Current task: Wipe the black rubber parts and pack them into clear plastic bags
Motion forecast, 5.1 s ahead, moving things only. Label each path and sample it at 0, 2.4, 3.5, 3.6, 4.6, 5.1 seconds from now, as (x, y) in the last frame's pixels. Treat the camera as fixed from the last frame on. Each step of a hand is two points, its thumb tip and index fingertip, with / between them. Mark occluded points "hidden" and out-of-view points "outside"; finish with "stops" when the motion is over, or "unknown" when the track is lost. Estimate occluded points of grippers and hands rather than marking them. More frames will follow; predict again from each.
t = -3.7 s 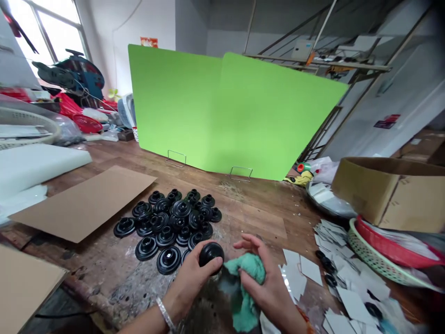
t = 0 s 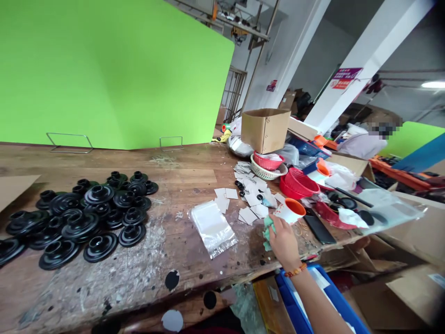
pile of black rubber discs: (87, 218) (87, 218) (97, 216) (97, 216) (116, 214) (113, 211)
right hand: (271, 226)/(268, 215) (235, 187)/(233, 183) (97, 262)/(98, 225) (100, 257)/(100, 224) (154, 242)/(146, 225) (67, 285)/(65, 269)

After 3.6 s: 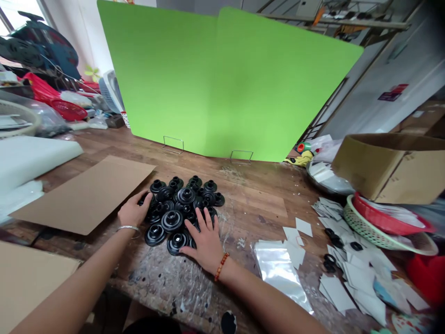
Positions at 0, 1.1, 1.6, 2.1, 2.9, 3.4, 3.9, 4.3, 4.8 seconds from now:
clear plastic bag: hidden hidden hidden hidden hidden (276, 277) (276, 264) (280, 269) (286, 274)
pile of black rubber discs: (181, 212) (191, 213) (190, 210) (195, 208) (213, 203) (213, 208) stops
left hand: (151, 194)/(147, 192) (150, 186)/(151, 185) (160, 167)/(164, 170) (189, 173)/(190, 174) unknown
right hand: (179, 254)/(184, 223) (221, 266)/(218, 244) (157, 264)/(158, 250) (169, 247)/(171, 238) (216, 253)/(215, 252) (286, 270)/(280, 261) (289, 267)/(289, 271) (295, 269)/(302, 277) (314, 257)/(324, 251)

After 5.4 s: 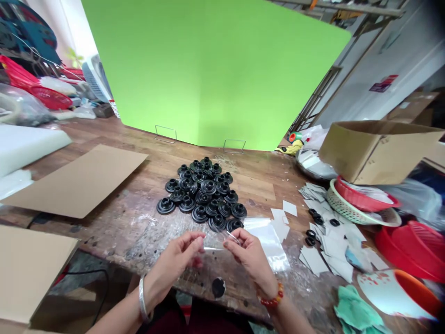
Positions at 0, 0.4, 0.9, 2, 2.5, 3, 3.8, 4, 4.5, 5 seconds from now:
black rubber disc: (200, 213) (200, 213) (200, 213) (194, 221) (194, 238) (192, 241) (192, 242) (192, 238) (200, 244) (193, 233)
clear plastic bag: (214, 243) (204, 256) (196, 271) (189, 252) (189, 262) (182, 278) (191, 271) (197, 268) (206, 222) (204, 221)
left hand: (207, 240)/(207, 237) (204, 246)/(195, 260) (189, 251)/(189, 262) (190, 238)/(195, 239) (191, 233)/(187, 236) (189, 232)/(185, 234) (197, 242)/(193, 233) (190, 232)/(192, 234) (197, 238)/(198, 229) (190, 231)/(186, 228)
right hand: (223, 242)/(229, 245) (208, 251)/(211, 262) (203, 244)/(210, 266) (196, 221)/(199, 224) (200, 240)/(199, 233) (201, 246)/(200, 249) (205, 234)/(205, 240) (203, 237)/(204, 241) (208, 228)/(210, 238) (208, 227)/(210, 230)

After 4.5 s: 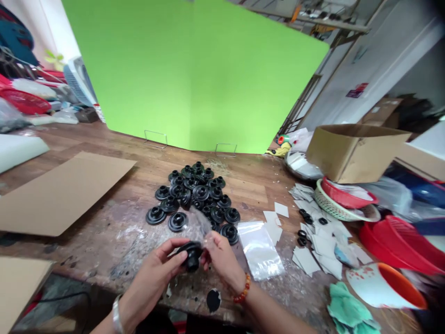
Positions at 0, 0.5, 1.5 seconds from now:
black rubber disc: (191, 256) (185, 244) (183, 240)
left hand: (186, 251)/(188, 240) (180, 242)/(175, 239) (179, 240)/(175, 229)
right hand: (198, 238)/(201, 248) (199, 237)/(201, 240) (194, 238)/(191, 243)

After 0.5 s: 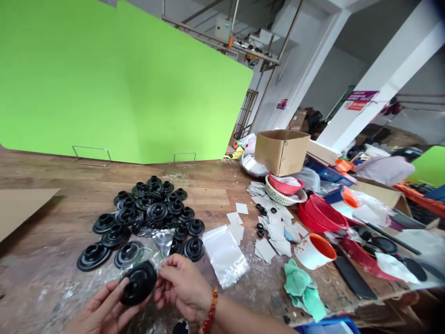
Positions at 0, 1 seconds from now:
left hand: (132, 282)/(127, 279) (126, 282)/(124, 266)
right hand: (155, 267)/(161, 268) (150, 270)/(147, 278)

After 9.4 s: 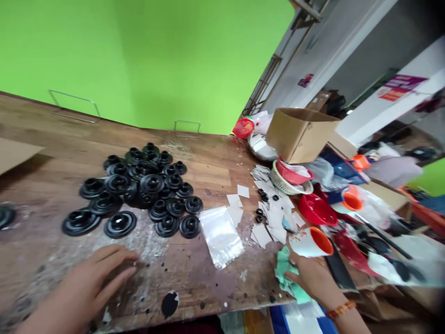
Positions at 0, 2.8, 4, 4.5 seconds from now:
green wiping cloth: (286, 274) hidden (304, 269) (304, 269)
black rubber disc: (120, 224) (146, 269) (107, 236) (107, 236)
left hand: (135, 264)/(138, 258) (139, 282)/(148, 261) unknown

